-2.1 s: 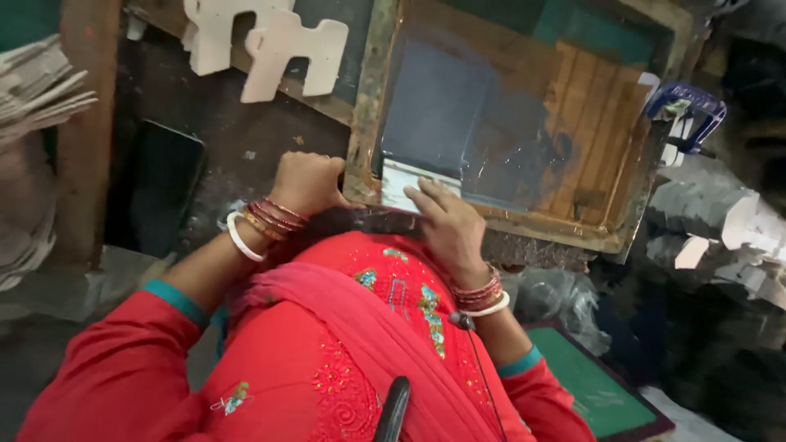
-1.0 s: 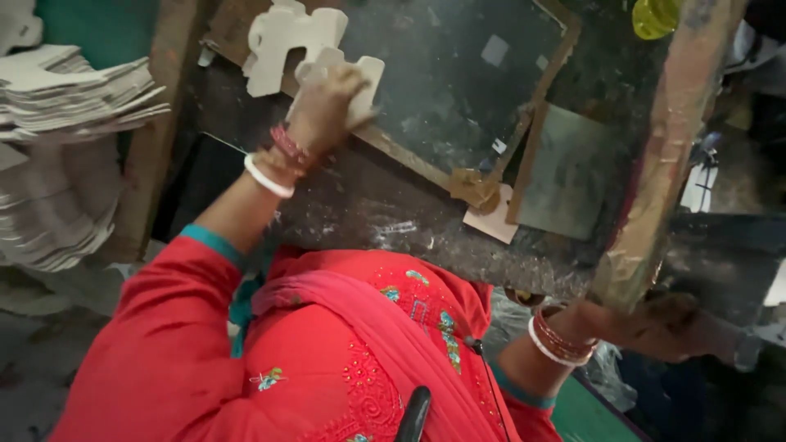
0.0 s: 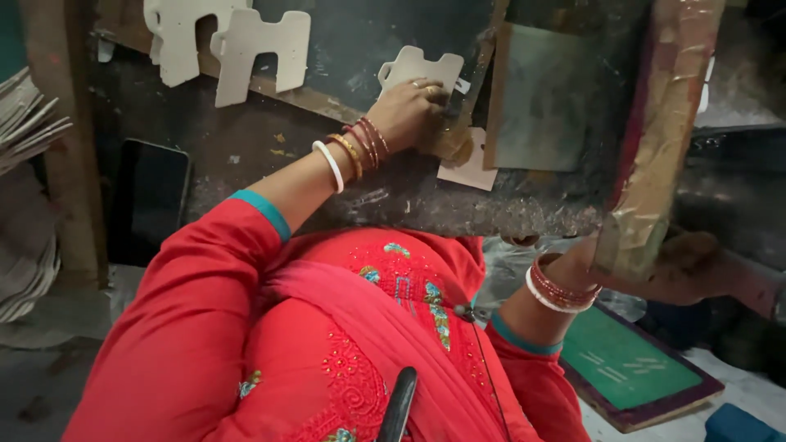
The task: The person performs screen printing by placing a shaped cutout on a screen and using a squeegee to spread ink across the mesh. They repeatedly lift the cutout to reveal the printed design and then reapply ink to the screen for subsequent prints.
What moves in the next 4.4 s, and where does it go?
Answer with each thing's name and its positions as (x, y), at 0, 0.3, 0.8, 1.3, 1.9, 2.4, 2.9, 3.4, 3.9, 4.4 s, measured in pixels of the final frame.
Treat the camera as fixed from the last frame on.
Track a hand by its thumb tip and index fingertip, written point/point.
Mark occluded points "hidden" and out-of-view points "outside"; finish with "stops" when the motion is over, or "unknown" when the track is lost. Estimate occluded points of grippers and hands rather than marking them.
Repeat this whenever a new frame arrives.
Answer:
wooden screen printing frame: (661, 135) (627, 115) (497, 78) (506, 84) (507, 91) (552, 75) (632, 51) (651, 83) (655, 105) (649, 92)
squeegee: (743, 233) (714, 180) (511, 134) (422, 57) (407, 164) (579, 156) (717, 183) (731, 199) (746, 204) (745, 174)
white cardboard cutout: (420, 79) (421, 76) hidden hidden hidden (401, 79) hidden hidden hidden hidden
white cardboard cutout: (260, 49) (260, 49) (260, 49) (260, 49) (260, 49) (260, 49) (260, 49) (368, 57) (413, 61) (428, 65)
left hand: (433, 119)/(443, 112) (432, 124)/(442, 119) (365, 194)/(330, 178) (370, 198)/(329, 179) (365, 197)/(327, 175) (415, 152)/(426, 121) outside (389, 102)/(405, 89) (429, 102)/(440, 99) (439, 83)/(438, 27)
right hand: (678, 257)/(722, 254) (668, 204)/(714, 199) (525, 148)/(527, 129) (434, 70)/(436, 54) (419, 184)/(401, 164) (612, 210)/(603, 176) (625, 195)/(681, 204) (637, 229)/(707, 246) (666, 221)/(725, 237) (653, 211)/(730, 221)

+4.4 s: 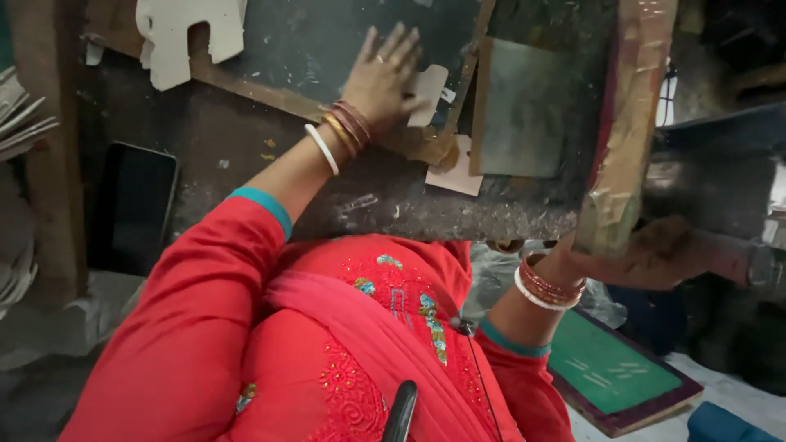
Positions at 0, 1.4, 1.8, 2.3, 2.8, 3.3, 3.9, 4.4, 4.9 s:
wooden screen printing frame: (629, 123) (496, 96) (494, 104) (509, 99) (596, 88) (599, 73) (597, 86) (615, 122) (619, 139)
squeegee: (718, 203) (416, 56) (405, 156) (472, 181) (679, 188) (667, 186) (666, 199) (689, 206) (695, 206)
white cardboard cutout: (418, 93) hidden hidden (380, 114) (408, 101) hidden hidden hidden hidden
white cardboard cutout: hidden hidden hidden hidden hidden (204, 30) (238, 69) (384, 86) (415, 97)
left hand: (429, 109)/(427, 56) (358, 214)/(322, 186) (358, 216)/(322, 188) (390, 237)/(389, 190) (398, 75)/(394, 67) (339, 12)/outside (275, 85)/(274, 81) (398, 122)/(417, 104) (427, 137)/(442, 128)
right hand: (635, 235)/(707, 247) (431, 80)/(416, 56) (412, 183)/(395, 159) (485, 197)/(491, 177) (641, 221)/(684, 209) (648, 218)/(678, 207) (645, 230)/(682, 213) (661, 239)/(689, 230) (626, 230)/(679, 242)

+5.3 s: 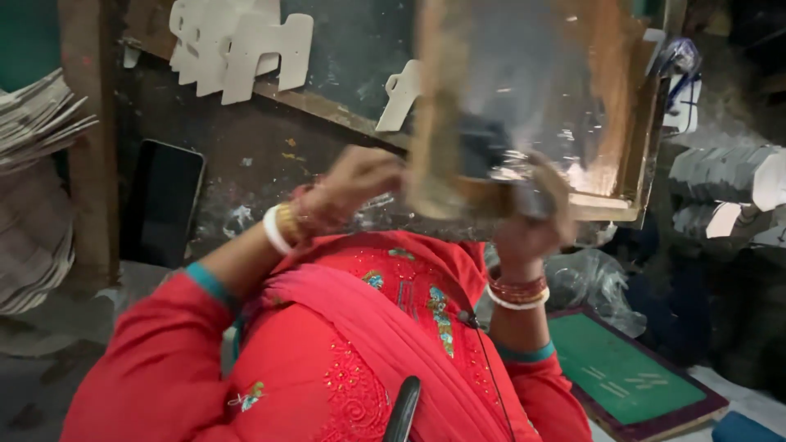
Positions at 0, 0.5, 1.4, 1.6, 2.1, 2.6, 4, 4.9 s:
wooden screen printing frame: (540, 92) (502, 92) (508, 94) (506, 90) (580, 70) (613, 58) (637, 119) (493, 76)
squeegee: (522, 178) (415, 160) (408, 164) (435, 155) (639, 160) (679, 173) (711, 197) (472, 115)
white cardboard cutout: (400, 93) hidden hidden hidden (412, 77) (413, 85) hidden hidden
white cardboard cutout: (265, 49) (265, 49) (265, 49) (265, 49) (265, 49) (265, 49) (424, 70) hidden
left hand: (401, 177)/(403, 182) (364, 198)/(325, 174) (358, 203)/(326, 175) (365, 197)/(328, 178) (397, 52)/(381, 30) (403, 56)/(399, 48) (433, 118)/(450, 111) (366, 189)/(330, 166)
right hand: (521, 183)/(532, 167) (437, 177)/(430, 151) (414, 191)/(399, 160) (438, 177)/(438, 155) (615, 186)/(630, 159) (643, 197)/(660, 185) (648, 205)/(709, 210) (480, 145)/(479, 118)

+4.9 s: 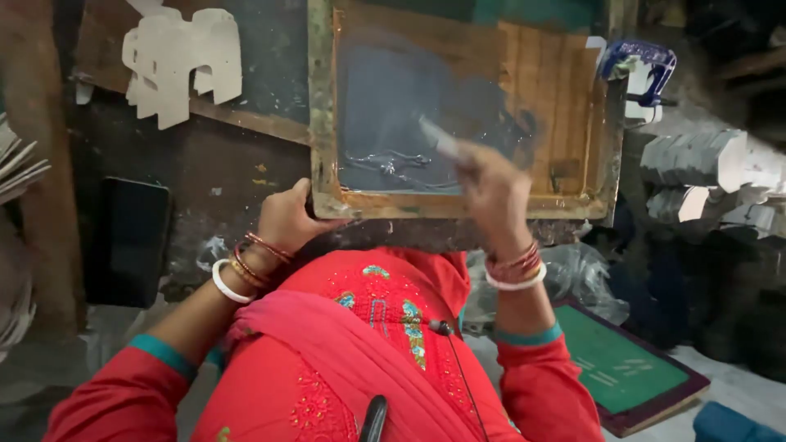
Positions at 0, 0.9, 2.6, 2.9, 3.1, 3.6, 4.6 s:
squeegee: (445, 144) (373, 112) (519, 156) (538, 160) (541, 152) stops
plastic bottle of yellow liquid: hidden hidden hidden hidden hidden (460, 45) (519, 38)
left hand: (347, 219)/(310, 198) (351, 220)/(314, 202) outside unknown
right hand: (455, 172)/(452, 146) (405, 122)/(388, 105) (519, 173)/(527, 166) (534, 174)/(540, 168) (538, 169)/(543, 164) (544, 163)/(551, 159) (541, 164)/(547, 161)

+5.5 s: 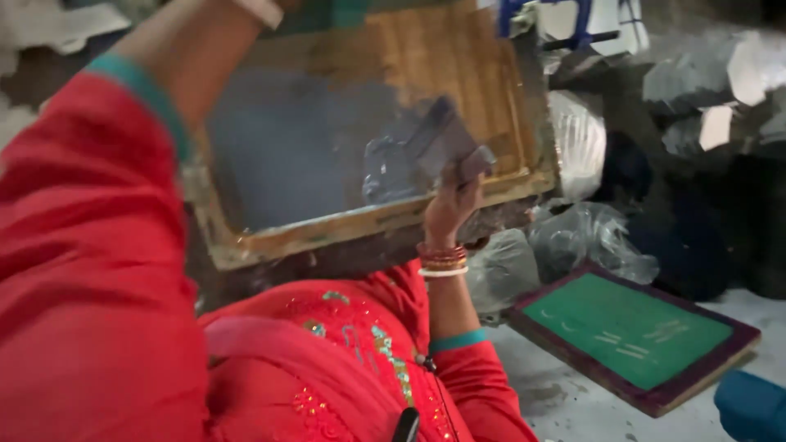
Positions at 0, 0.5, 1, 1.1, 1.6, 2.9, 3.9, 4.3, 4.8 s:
wooden screen printing frame: (362, 117) (359, 109) (354, 117) (351, 119) (354, 120) (363, 113) (357, 123) (356, 120) (381, 119)
squeegee: (450, 141) (369, 134) (302, 111) (309, 122) (355, 211) (408, 130) (360, 189) (425, 137) (423, 115)
right hand: (449, 167)/(457, 161) (386, 155)/(387, 141) (331, 109)/(306, 98) (341, 120)/(315, 110) (377, 219)/(356, 212) (398, 135)/(408, 121) (374, 197)/(352, 201) (442, 156)/(442, 142) (423, 134)/(426, 119)

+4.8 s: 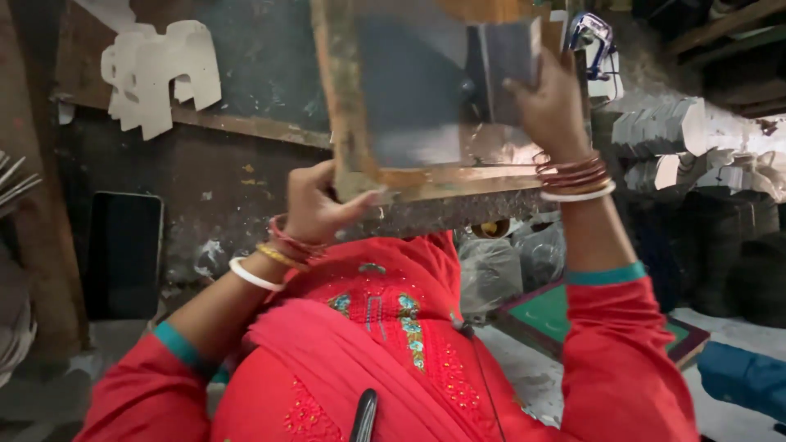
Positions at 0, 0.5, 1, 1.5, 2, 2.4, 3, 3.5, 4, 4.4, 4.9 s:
wooden screen printing frame: (454, 76) (411, 80) (413, 85) (434, 84) (435, 70) (415, 80) (417, 77) (425, 82) (451, 78) (555, 41) (551, 9)
squeegee: (510, 71) (443, 88) (453, 124) (521, 103) (460, 96) (397, 138) (338, 86) (352, 165) (481, 161) (653, 161) (634, 153)
white cardboard cutout: hidden hidden hidden hidden hidden hidden hidden hidden (310, 95) (342, 86) hidden
left hand: (373, 195)/(364, 180) (321, 209)/(300, 190) (318, 208)/(297, 188) (371, 210)/(340, 183) (348, 202)/(325, 181) (320, 217)/(271, 210) (323, 217)/(275, 210) (323, 209)/(277, 201) (338, 213)/(348, 171) (321, 62)/(313, 51) (181, 95)/(163, 73)
right hand: (507, 88)/(510, 76) (461, 104)/(451, 88) (470, 138)/(448, 139) (517, 114)/(530, 101) (493, 113)/(478, 98) (418, 148)/(408, 131) (355, 108)/(330, 86) (371, 185)/(345, 162) (472, 165)/(480, 143) (593, 183)/(634, 160) (590, 186)/(644, 175)

